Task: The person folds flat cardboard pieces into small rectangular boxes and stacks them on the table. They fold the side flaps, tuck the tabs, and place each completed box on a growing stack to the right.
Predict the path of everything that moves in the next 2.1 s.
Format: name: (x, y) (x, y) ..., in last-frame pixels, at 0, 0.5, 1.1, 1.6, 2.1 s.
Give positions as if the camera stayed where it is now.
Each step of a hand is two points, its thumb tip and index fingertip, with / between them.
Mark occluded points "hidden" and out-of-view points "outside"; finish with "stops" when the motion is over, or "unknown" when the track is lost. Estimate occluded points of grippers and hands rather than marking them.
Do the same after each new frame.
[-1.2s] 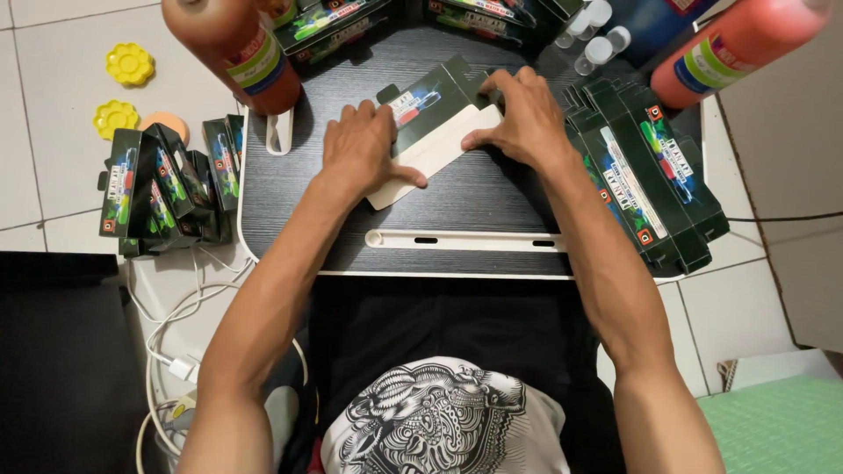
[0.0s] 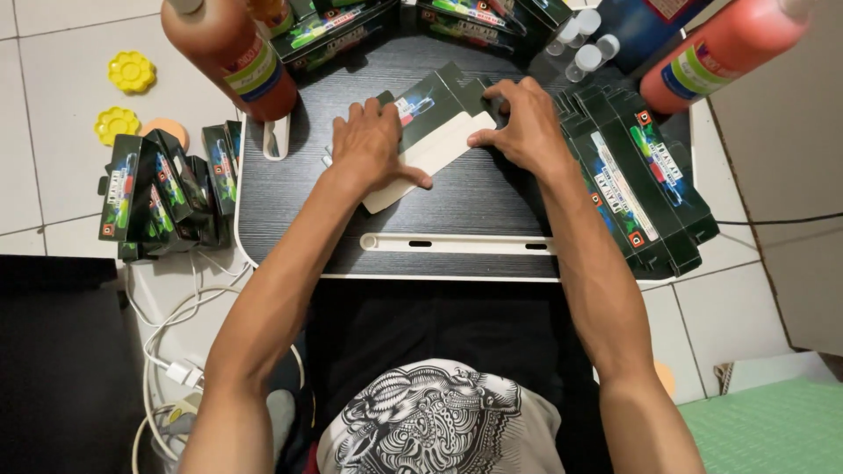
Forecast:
flat green and white cardboard box blank: (425, 136) (425, 133) (439, 121) (409, 144) (412, 145)
left hand: (431, 188)/(392, 126) (414, 210)/(394, 154) (425, 163)/(414, 144) (398, 156)/(390, 103) (449, 147)/(402, 116)
right hand: (467, 145)/(486, 96) (467, 144)/(485, 94) (469, 124)/(488, 86) (442, 137)/(458, 102) (442, 129)/(469, 101)

